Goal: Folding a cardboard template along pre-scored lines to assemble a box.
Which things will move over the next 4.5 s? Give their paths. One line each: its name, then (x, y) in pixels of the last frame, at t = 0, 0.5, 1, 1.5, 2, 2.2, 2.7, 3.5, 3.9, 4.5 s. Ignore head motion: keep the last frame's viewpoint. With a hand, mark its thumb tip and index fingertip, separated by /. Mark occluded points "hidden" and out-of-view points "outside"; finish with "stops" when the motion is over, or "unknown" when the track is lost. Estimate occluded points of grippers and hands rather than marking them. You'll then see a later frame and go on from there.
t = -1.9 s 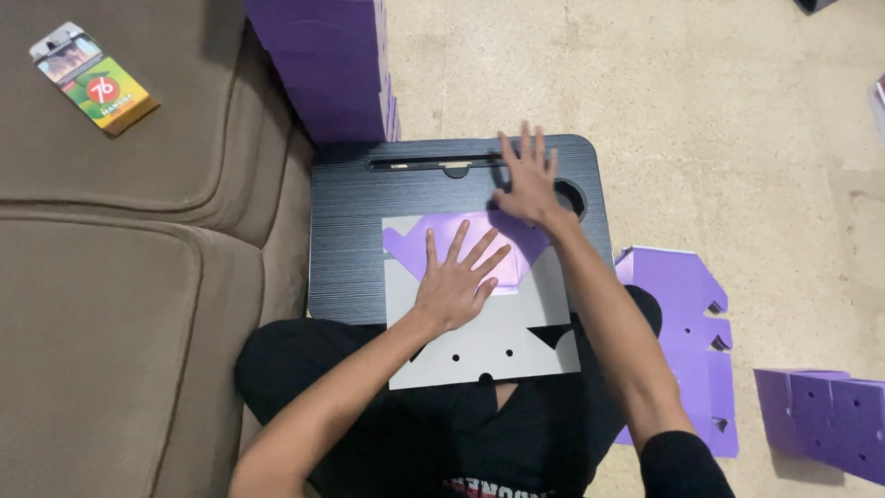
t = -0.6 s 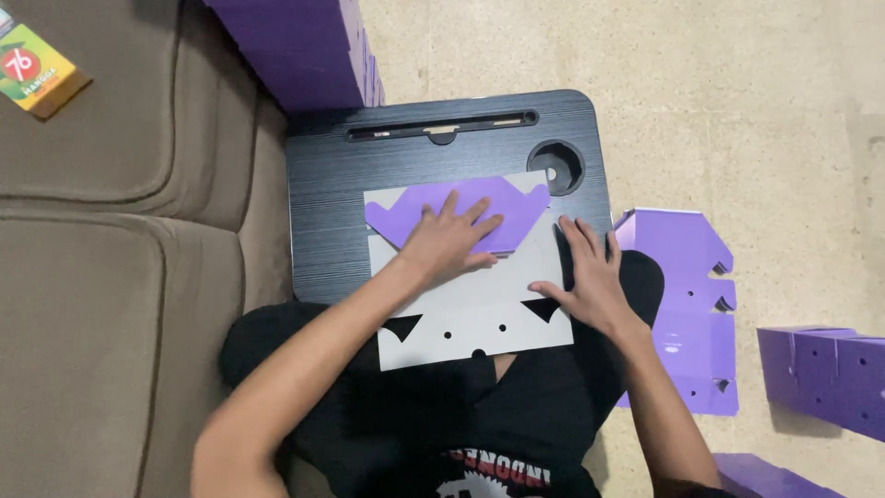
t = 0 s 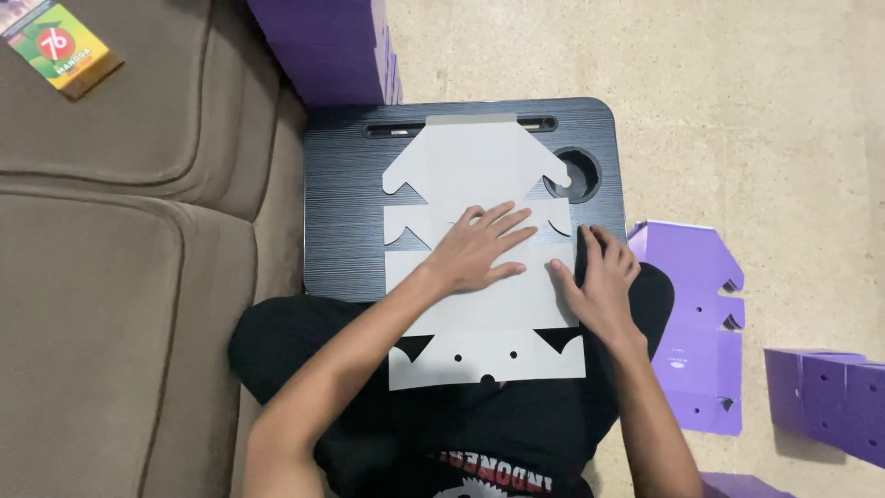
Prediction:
left hand: (526, 267)/(533, 234) (511, 246)/(518, 237) (497, 228)/(508, 212) (495, 229)/(508, 208) (495, 232)/(511, 211) (492, 227)/(510, 206) (491, 228)/(507, 210) (494, 228)/(508, 208) (447, 224)/(457, 173) (414, 232)/(384, 211)
right hand: (554, 261)/(583, 231) (549, 227)/(535, 214) (515, 218)/(510, 209) (506, 225)/(547, 152) (517, 200)/(578, 146) (514, 229)/(565, 151) (517, 221)/(557, 148) (517, 247)/(555, 164) (458, 262)/(456, 256) (482, 246)/(491, 204)

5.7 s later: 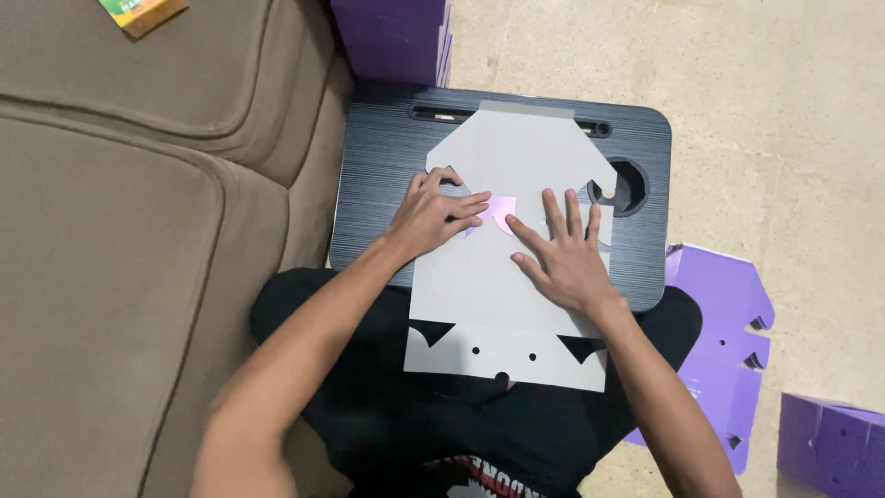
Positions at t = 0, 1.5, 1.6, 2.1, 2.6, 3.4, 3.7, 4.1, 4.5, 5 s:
white and purple cardboard box template: (514, 246) (514, 232) (515, 219) (514, 198) (506, 191) (515, 187) stops
left hand: (481, 222)/(487, 209) (459, 200)/(468, 182) (453, 191)/(433, 179) (537, 279)/(547, 230) (538, 284)/(551, 233) (534, 251)/(541, 202) (535, 251)/(541, 204) (538, 259)/(546, 211) stops
right hand: (510, 253)/(505, 217) (510, 235)/(536, 184) (511, 220)/(538, 169) (599, 245)/(619, 242) (574, 247)/(581, 230) (526, 263)/(540, 229) (569, 208)/(588, 174) (559, 191)/(622, 141) (554, 236)/(603, 177) (550, 247)/(560, 194)

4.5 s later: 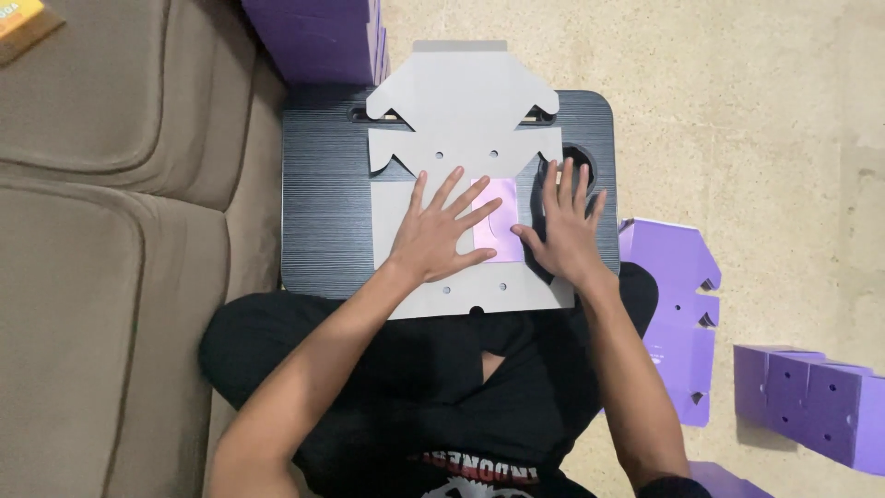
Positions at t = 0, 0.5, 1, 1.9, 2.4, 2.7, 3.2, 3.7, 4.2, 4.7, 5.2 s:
right hand: (510, 228)/(551, 164) (508, 239)/(511, 184) (503, 286)/(511, 247) (511, 183)/(555, 118) (509, 213)/(545, 136) (508, 242)/(525, 166) (508, 251)/(514, 215) (495, 298)/(511, 266) (523, 233)/(542, 243) (514, 203)/(549, 145) (511, 247)/(542, 183)

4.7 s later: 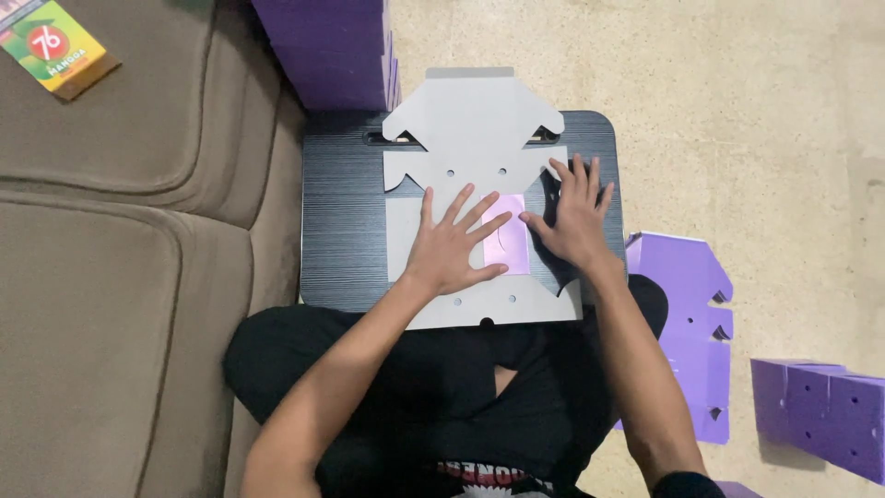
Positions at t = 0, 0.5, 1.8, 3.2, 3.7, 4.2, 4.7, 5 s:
left hand: (509, 269)/(510, 214) (510, 270)/(512, 216) (424, 242)/(371, 214) (430, 244)/(453, 210) (447, 250)/(455, 220) (450, 266)/(448, 210) (441, 280)/(451, 207) (482, 296)/(471, 264)
right hand: (521, 217)/(552, 161) (519, 260)/(547, 197) (450, 280)/(454, 244) (488, 253)/(494, 222) (473, 263)/(475, 223) (471, 278)/(477, 230) (495, 337)/(483, 242) (505, 319)/(488, 267)

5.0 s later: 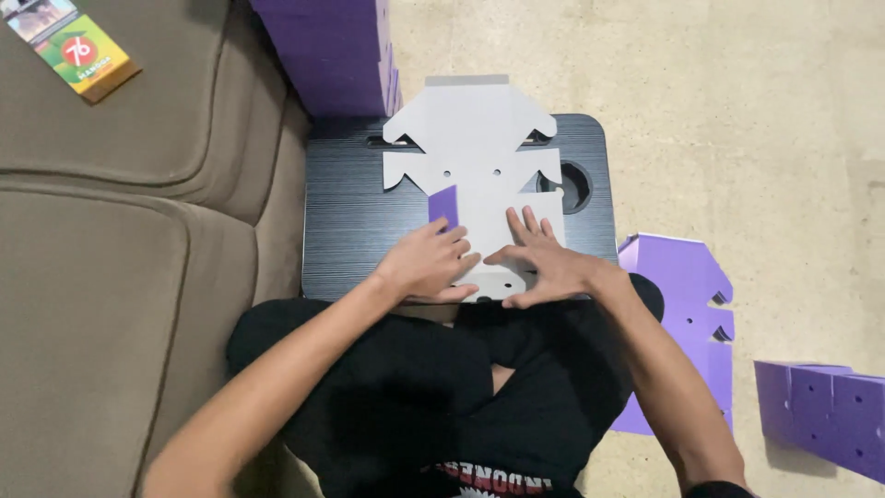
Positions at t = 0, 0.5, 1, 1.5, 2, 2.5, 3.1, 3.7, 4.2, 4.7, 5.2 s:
white and purple cardboard box template: (473, 196) (473, 191) (472, 187) (472, 188) (471, 188) (471, 188) (501, 180) (507, 229) (520, 220) (512, 225) (514, 232)
left hand: (477, 290)/(467, 261) (445, 250)/(459, 212) (464, 267)/(473, 227) (462, 272)/(474, 240) (457, 272)/(471, 240) (454, 268)/(469, 239) (437, 240)/(484, 220) (475, 277)/(465, 279) (409, 277)/(429, 267) (409, 267)/(397, 262) (409, 268)/(412, 248)
right hand: (498, 312)/(484, 263) (500, 253)/(482, 227) (464, 264)/(479, 221) (487, 259)/(489, 219) (515, 258)/(532, 212) (483, 259)/(524, 199) (546, 270)/(558, 257) (497, 264)/(490, 223) (474, 252)/(493, 215) (450, 248)/(448, 219) (450, 256)/(447, 226)

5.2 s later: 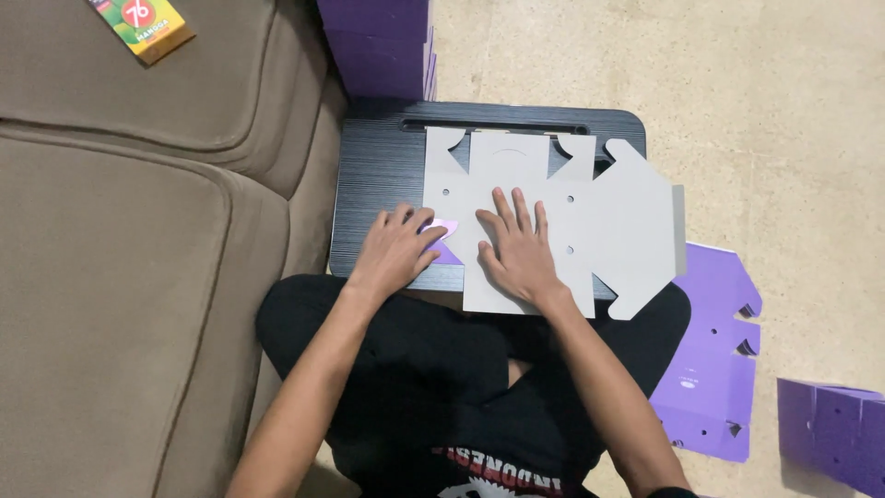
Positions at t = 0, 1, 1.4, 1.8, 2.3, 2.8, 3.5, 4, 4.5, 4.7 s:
left hand: (437, 254)/(441, 235) (426, 270)/(431, 254) (418, 268)/(420, 254) (431, 264)/(428, 251) (419, 268)/(430, 250) (447, 154)/(442, 121) (438, 200)/(424, 194) (436, 207)/(433, 172) (434, 206)/(429, 176) (436, 207)/(425, 177)
right hand: (479, 245)/(477, 215) (449, 269)/(477, 226) (449, 271)/(478, 225) (440, 269)/(477, 225) (456, 273)/(478, 226) (445, 272)/(478, 223) (442, 268)/(478, 216) (449, 169)/(493, 133) (458, 178)/(501, 131) (460, 179)/(503, 132)

